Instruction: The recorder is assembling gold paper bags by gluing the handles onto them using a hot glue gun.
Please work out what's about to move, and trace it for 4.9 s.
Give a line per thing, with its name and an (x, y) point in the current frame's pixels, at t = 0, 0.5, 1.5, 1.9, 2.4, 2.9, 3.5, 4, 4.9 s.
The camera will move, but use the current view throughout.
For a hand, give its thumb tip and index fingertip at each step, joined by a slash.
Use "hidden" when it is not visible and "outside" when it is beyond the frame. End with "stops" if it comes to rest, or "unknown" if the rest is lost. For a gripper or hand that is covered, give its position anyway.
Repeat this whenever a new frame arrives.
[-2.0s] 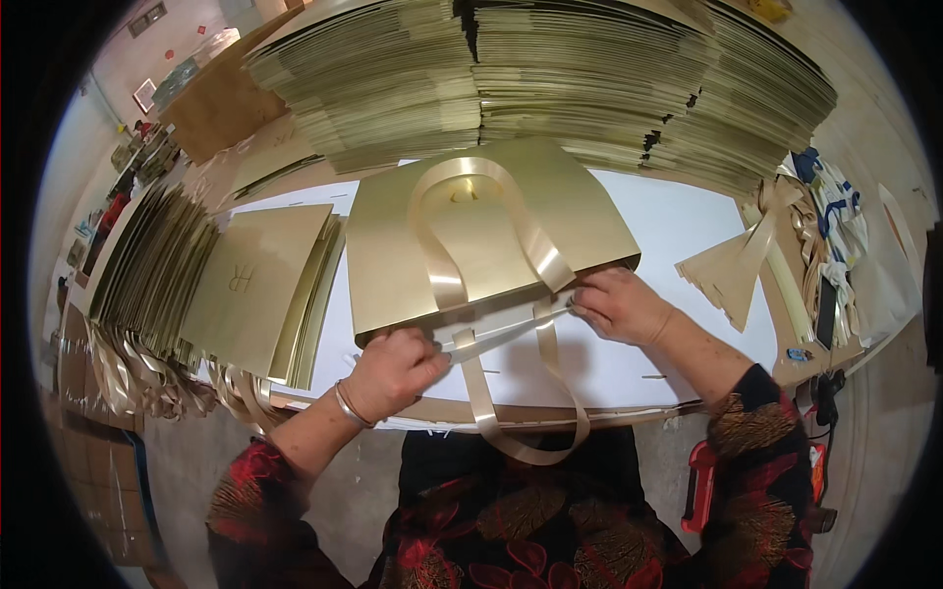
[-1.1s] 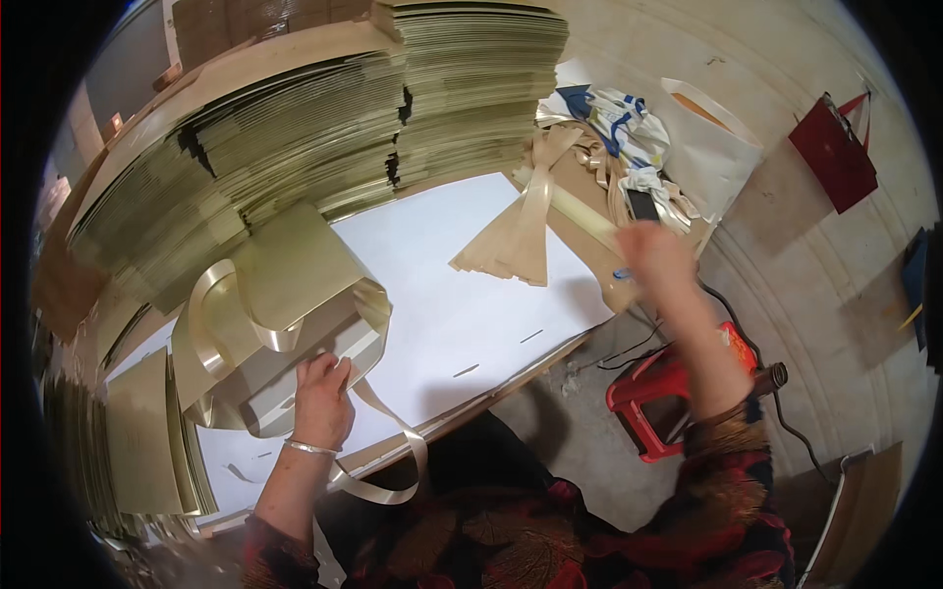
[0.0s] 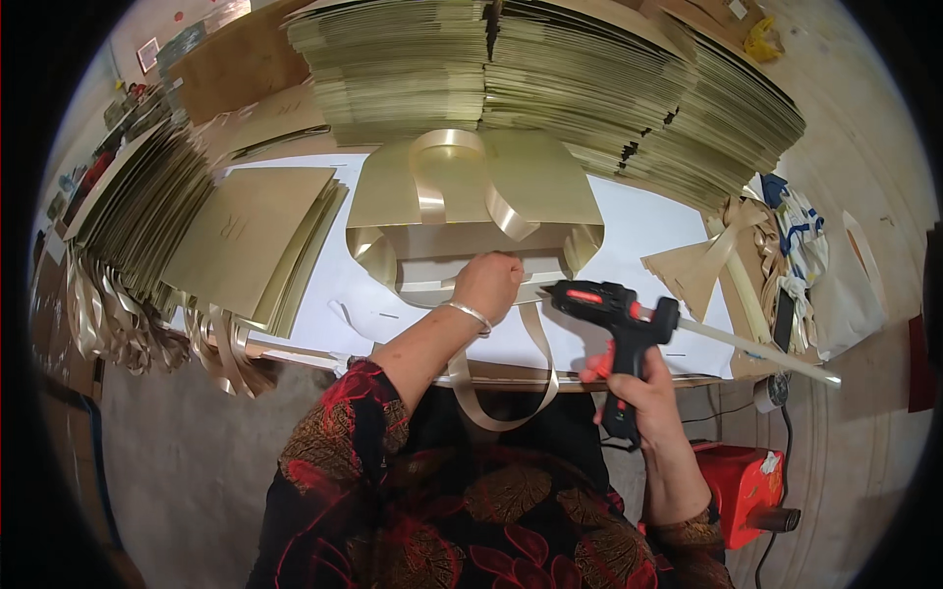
black and red hot glue gun: (622, 327) (613, 318) (521, 311) (512, 315) (487, 311) (508, 320) (467, 297) (586, 277) (600, 271)
left hand: (516, 272)/(514, 277) (509, 298)/(513, 300) (437, 354)/(444, 343) (441, 350)/(449, 336) (650, 331)/(661, 298) (456, 342)/(458, 318) (441, 366)/(454, 345) (442, 361)/(452, 339) (441, 344)/(448, 334)
right hand: (615, 378)/(619, 341) (600, 369)/(606, 337) (550, 380)/(550, 342) (537, 383)/(542, 348) (546, 362)/(535, 338) (532, 391)/(538, 346) (484, 365)/(487, 331) (596, 345)/(607, 302) (625, 341)/(632, 294)

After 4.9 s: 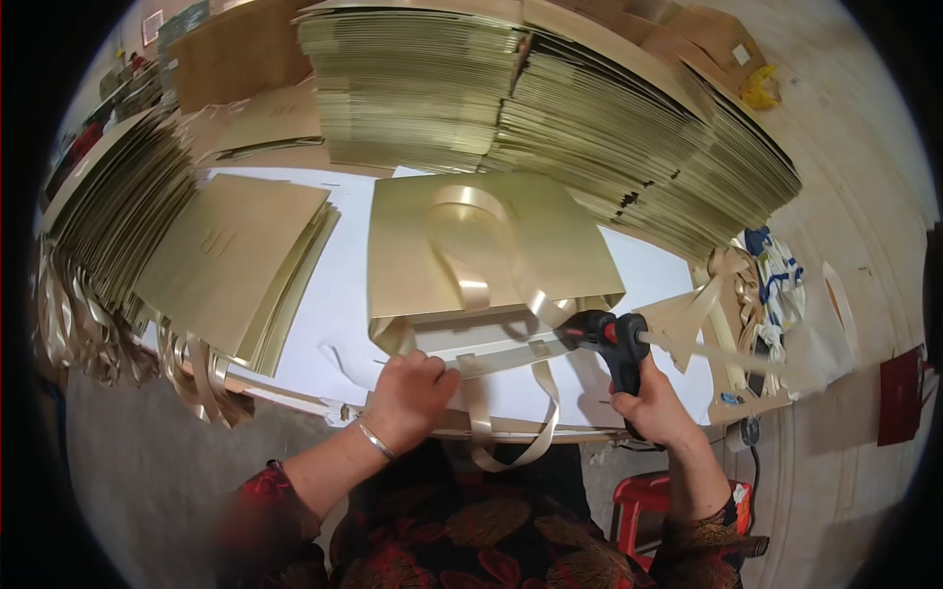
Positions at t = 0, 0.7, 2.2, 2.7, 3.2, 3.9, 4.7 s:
gold paper bag: (489, 262) (488, 253) (493, 327) (465, 325) (457, 329) (235, 261) (234, 268)
black and red hot glue gun: (616, 342) (764, 434) (750, 435) stops
left hand: (438, 393)/(446, 384) (471, 322)/(480, 306) (493, 451)/(502, 410) (366, 470)/(366, 447) (368, 332)/(384, 337) (232, 309)/(222, 287) (215, 356)/(189, 342)
right hand: (620, 395)/(628, 350) (755, 444)/(765, 433) (597, 407)/(598, 400) (590, 429)/(602, 407) (600, 352)/(577, 351) (295, 304)/(300, 302) (287, 336)/(295, 304)

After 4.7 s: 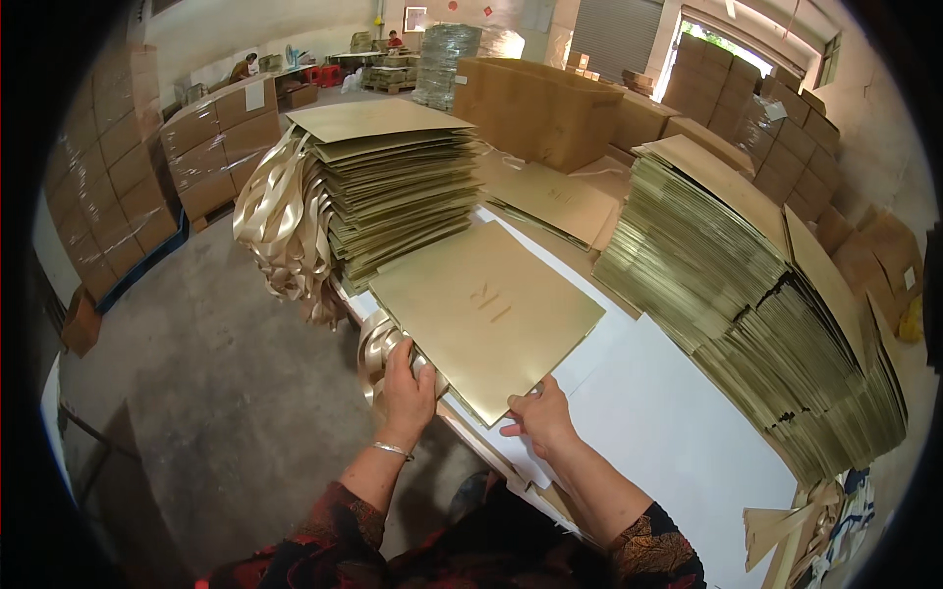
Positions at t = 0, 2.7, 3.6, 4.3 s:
gold paper bag: (486, 312) (534, 325) stops
gold paper bag: hidden (686, 496) (676, 453) (682, 453)
left hand: (428, 367)/(410, 339) outside (633, 413)/(631, 404) (627, 507)/(641, 471)
right hand: (508, 397)/(523, 375) (648, 543)/(649, 537) (704, 496)/(711, 483) (755, 539)/(758, 531)

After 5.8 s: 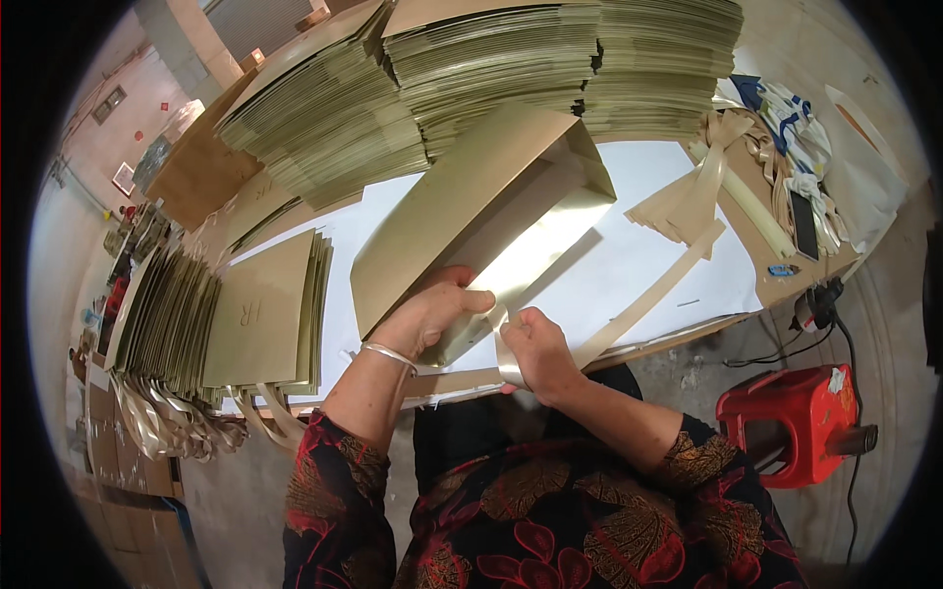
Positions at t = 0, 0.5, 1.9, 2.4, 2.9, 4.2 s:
gold paper bag: (479, 228) (484, 230) (432, 230) (441, 225) (450, 221) (435, 227)
gold satin ribbon handle: (604, 339) (603, 336) (576, 352) (539, 415) (542, 417) (524, 428)
left hand: (490, 299)/(491, 292) (494, 298)/(493, 296) (455, 286)/(446, 276) (509, 262)/(504, 249) (513, 260)/(512, 250) (410, 310)/(405, 300)
right hand: (505, 328)/(502, 331) (501, 326)/(498, 328) (712, 298)/(696, 281) (525, 274)/(527, 285) (517, 271)/(518, 285) (524, 246)/(521, 232)

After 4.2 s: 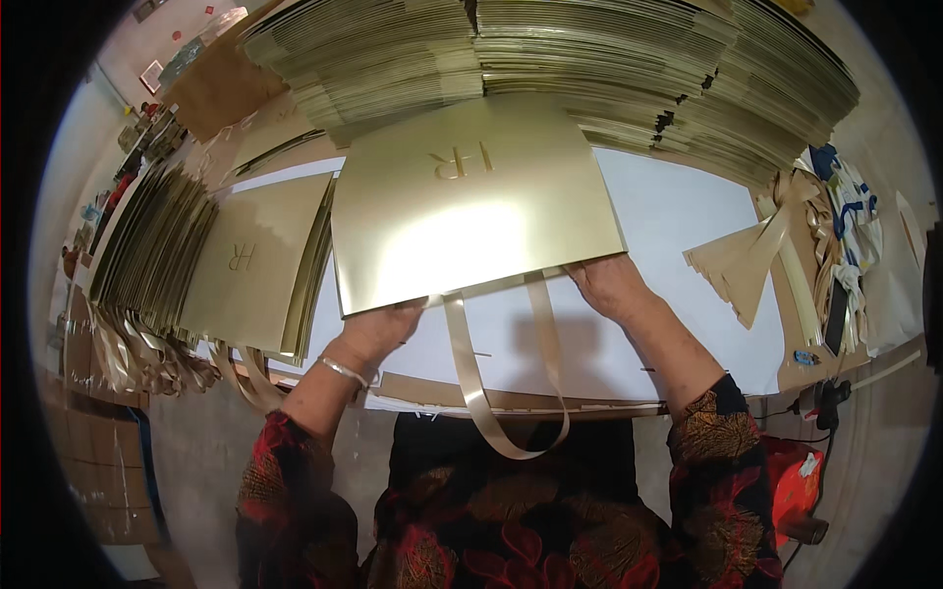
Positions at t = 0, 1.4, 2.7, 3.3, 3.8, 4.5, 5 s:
black and red hot glue gun: (827, 403) (822, 400) (613, 346) (622, 350) (539, 342) (554, 350) (494, 316)
gold paper bag: (474, 206) (464, 220) (470, 216) (460, 221) (467, 221) (467, 212) (470, 210)
left hand: (425, 295)/(421, 281) (535, 325)/(536, 304) (529, 286)/(528, 289) (475, 330)/(487, 317) (433, 374)/(446, 355) (439, 382)/(454, 357) (440, 385)/(454, 367)
right hand: (568, 255)/(567, 237) (831, 388)/(821, 401) (600, 389)/(602, 364) (607, 394)/(610, 374) (541, 398)/(532, 381) (553, 410)/(547, 395) (499, 377)/(488, 351)

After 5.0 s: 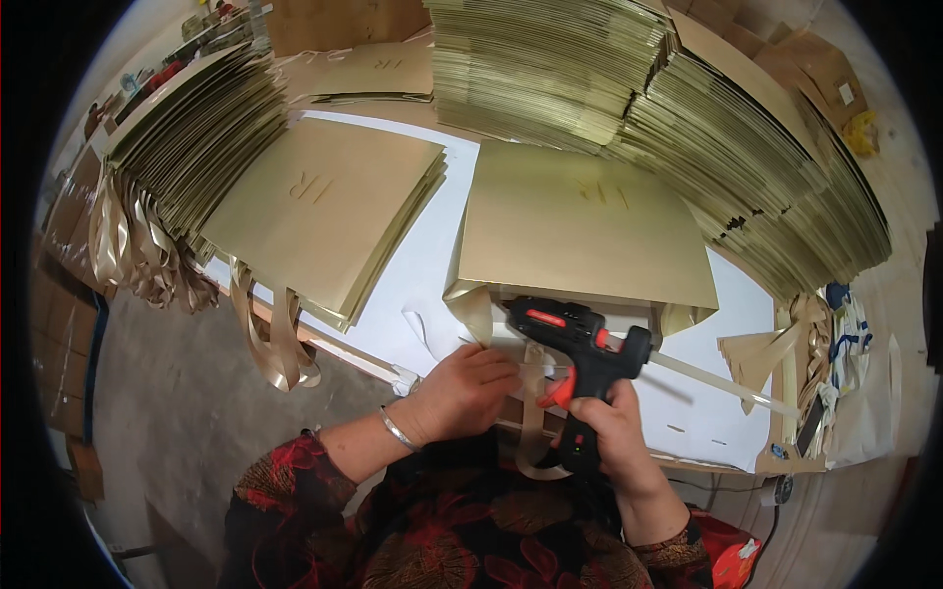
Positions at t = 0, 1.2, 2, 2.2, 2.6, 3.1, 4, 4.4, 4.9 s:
black and red hot glue gun: (586, 348) (802, 448) (786, 495) stops
gold paper bag: (584, 243) (580, 249) (570, 239) (565, 232) (549, 251) (575, 321) (550, 304) (571, 149) (625, 268)
gold satin ribbon handle: (542, 473) (534, 470) (536, 474) (537, 476) (540, 477) (551, 478) (470, 222) outside (615, 228)
gold satin ribbon handle: hidden hidden hidden hidden hidden hidden (782, 358) (762, 414) (682, 445)
left hand: (495, 395)/(518, 381) (491, 325)/(503, 318) (622, 359)/(644, 317) (597, 364)/(624, 324) (500, 391)/(501, 317) (520, 470)/(522, 423) (491, 380)/(521, 319) (481, 322)/(498, 273) (592, 353)/(584, 313)
right hand: (576, 403)/(563, 376) (768, 472)/(780, 458) (680, 359)/(698, 350) (654, 325)/(662, 327) (663, 346)/(666, 344) (655, 435)/(657, 431) (747, 368)/(748, 368) (722, 373)/(708, 387) (624, 389)/(610, 387)

